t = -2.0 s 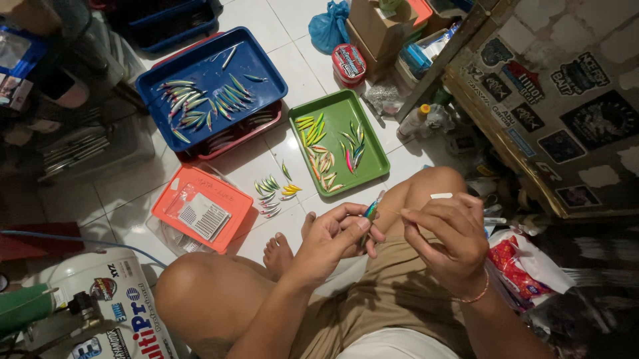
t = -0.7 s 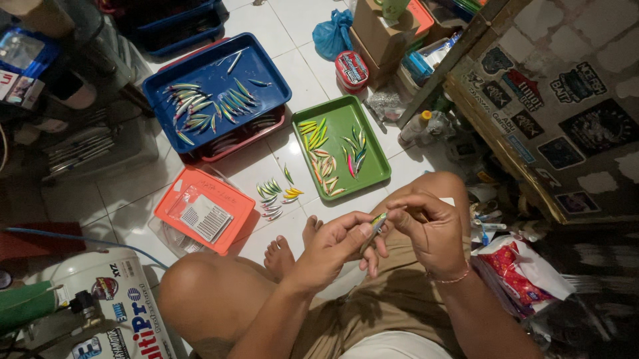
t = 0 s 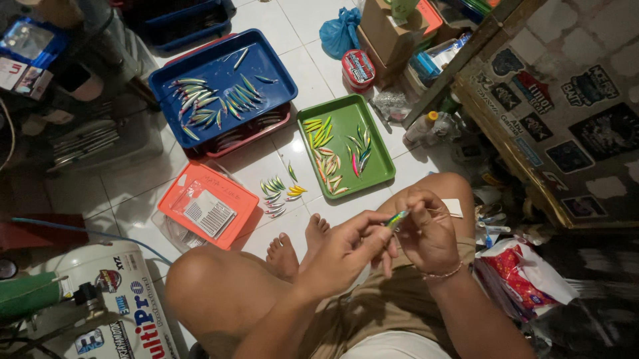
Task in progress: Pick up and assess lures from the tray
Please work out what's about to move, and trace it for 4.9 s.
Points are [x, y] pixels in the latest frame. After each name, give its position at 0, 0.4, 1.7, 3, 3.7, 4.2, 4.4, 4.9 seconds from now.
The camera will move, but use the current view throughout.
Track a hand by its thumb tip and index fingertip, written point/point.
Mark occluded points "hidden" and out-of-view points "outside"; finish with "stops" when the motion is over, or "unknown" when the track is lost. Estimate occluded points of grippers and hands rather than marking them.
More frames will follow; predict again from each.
green and blue fishing lure: [395, 219] [381, 219] [387, 222] [382, 221] [383, 227] [379, 225] [378, 226] [369, 220]
left hand: [387, 234]/[397, 227] [371, 230]/[382, 221] [372, 227]/[383, 224] [371, 220]/[381, 231] [372, 227]/[380, 234] [367, 227]/[378, 225] [365, 228]/[378, 222] [362, 224]/[370, 215]
right hand: [425, 202]/[417, 200] [562, 184]/[552, 198] [417, 218]/[423, 212] [395, 211]/[397, 209] [395, 230]/[400, 219] [398, 230]/[404, 218] [417, 225]/[419, 217] [412, 221]/[417, 205]

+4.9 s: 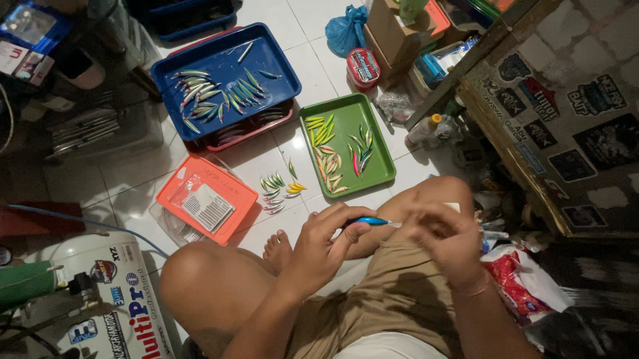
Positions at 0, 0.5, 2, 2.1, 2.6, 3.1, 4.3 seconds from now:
green and blue fishing lure: [372, 220] [373, 218] [370, 189] [366, 187] [348, 192] hidden [288, 167]
left hand: [365, 224]/[374, 215] [358, 215]/[369, 209] [327, 227]/[333, 230] [359, 251]/[364, 249] [335, 200]/[346, 208] [281, 183]/[280, 188] [283, 165]/[284, 171]
right hand: [414, 223]/[420, 207] [409, 221]/[410, 218] [411, 170]/[403, 170] [408, 165]/[401, 166] [372, 172]/[370, 171] [359, 138]/[359, 140] [348, 150]/[353, 152]

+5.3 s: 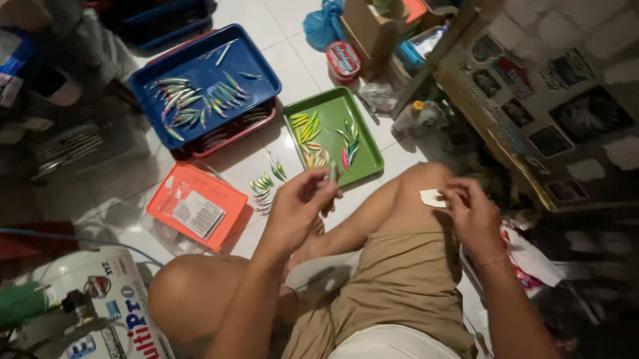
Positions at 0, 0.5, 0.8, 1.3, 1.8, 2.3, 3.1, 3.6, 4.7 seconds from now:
green and blue fishing lure: [332, 175] [338, 192] [338, 192] [344, 199] [363, 215] [363, 218] [365, 218] [354, 210] [352, 205]
thin wooden toothpick: hidden [443, 201] [441, 200] [446, 195] [394, 213] [380, 215] [430, 206] [451, 203] [442, 202]
left hand: [333, 188]/[334, 173] [336, 200]/[343, 198] [336, 199]/[343, 196] [346, 211]/[345, 200] [364, 227]/[361, 224] [364, 229]/[360, 227] [365, 229]/[362, 227] [356, 223]/[351, 207] [348, 213]/[348, 205]
right hand: [443, 193]/[445, 183] [448, 206]/[452, 204] [448, 205]/[451, 204] [452, 197]/[451, 194] [406, 220]/[406, 215] [393, 219]/[389, 215] [406, 222]/[406, 218] [459, 207]/[460, 205] [452, 206]/[452, 205]

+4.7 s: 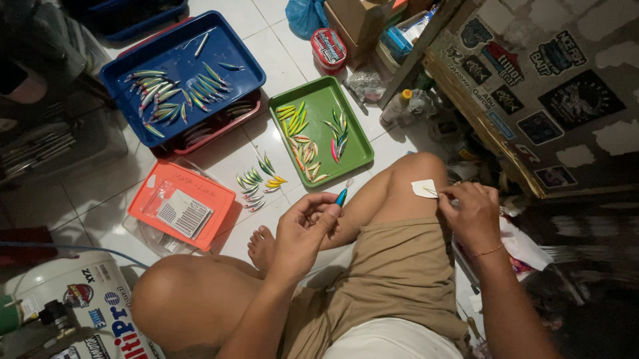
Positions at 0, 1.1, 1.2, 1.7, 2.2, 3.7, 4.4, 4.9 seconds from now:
green and blue fishing lure: [340, 198] [346, 207] [345, 207] [346, 209] [347, 209] [347, 208] [260, 168] [263, 167]
thin wooden toothpick: [431, 191] [372, 209] [371, 209] [369, 209] [370, 208] [372, 208] hidden hidden
left hand: [336, 207]/[336, 199] [335, 205]/[345, 205] [334, 205]/[344, 204] [335, 205]/[345, 204] [335, 205]/[344, 204] [337, 205]/[346, 204] [252, 167]/[261, 159] [266, 170]/[262, 170]
right hand: [441, 195]/[441, 194] [384, 215]/[383, 212] [384, 214]/[381, 213] [384, 212]/[378, 209] [382, 210]/[378, 209] [384, 209]/[380, 207] [375, 172]/[374, 167] [333, 141]/[330, 141]

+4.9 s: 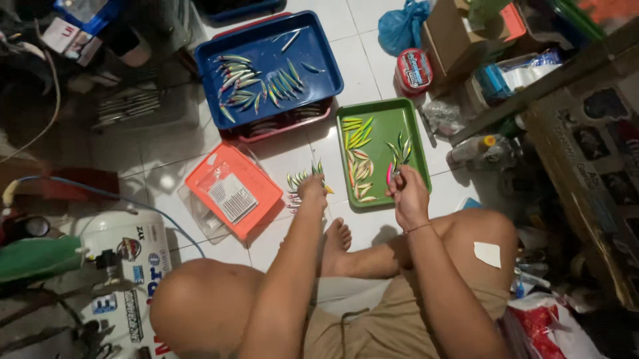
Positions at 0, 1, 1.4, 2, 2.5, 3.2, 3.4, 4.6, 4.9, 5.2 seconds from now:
green and blue fishing lure: [319, 171] [340, 170] [335, 173] stops
green and blue fishing lure: hidden [408, 166] [405, 165] [392, 163] [398, 222] [403, 226] [410, 233] [424, 255] stops
thin wooden toothpick: hidden hidden hidden hidden [506, 262] [507, 260] [508, 259] [457, 278] [457, 277] [480, 270]
left hand: [322, 174]/[318, 173] [341, 168]/[340, 174] [366, 159]/[364, 161] [390, 173]/[396, 164] [397, 229]/[399, 225] [401, 237]/[405, 227] [409, 246]/[410, 234] [421, 273]/[416, 261] [422, 274]/[417, 262] [417, 265]/[413, 255]
right hand: [402, 170]/[399, 169] [403, 167]/[408, 167] [393, 153]/[399, 154] [511, 235]/[513, 220] [515, 271]/[515, 268] [517, 269]/[519, 268] [518, 270]/[520, 267] [469, 286]/[470, 286] [471, 286]/[470, 286] [492, 281]/[495, 278]

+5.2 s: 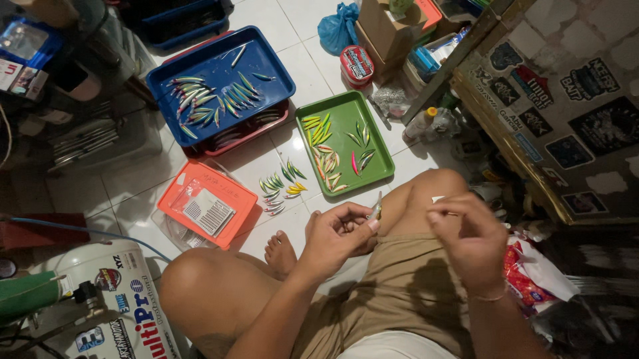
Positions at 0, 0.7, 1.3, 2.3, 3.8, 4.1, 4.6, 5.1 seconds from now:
green and blue fishing lure: [376, 211] [358, 196] [363, 197] [375, 212] [362, 208] [310, 185] [258, 171] [273, 178]
thin wooden toothpick: [423, 211] [455, 209] [452, 201] [398, 209] hidden hidden hidden hidden
left hand: [373, 221]/[370, 215] [356, 206]/[356, 196] [358, 208]/[362, 198] [365, 216]/[374, 210] [356, 205]/[365, 199] [303, 173]/[307, 173] [263, 168]/[257, 172] [280, 178]/[276, 181]
right hand: [429, 212]/[429, 208] [465, 214]/[465, 213] [463, 209]/[464, 205] [409, 214]/[408, 209] [435, 180]/[431, 173] [390, 155]/[390, 151] [351, 164]/[352, 159] [372, 148]/[375, 154]

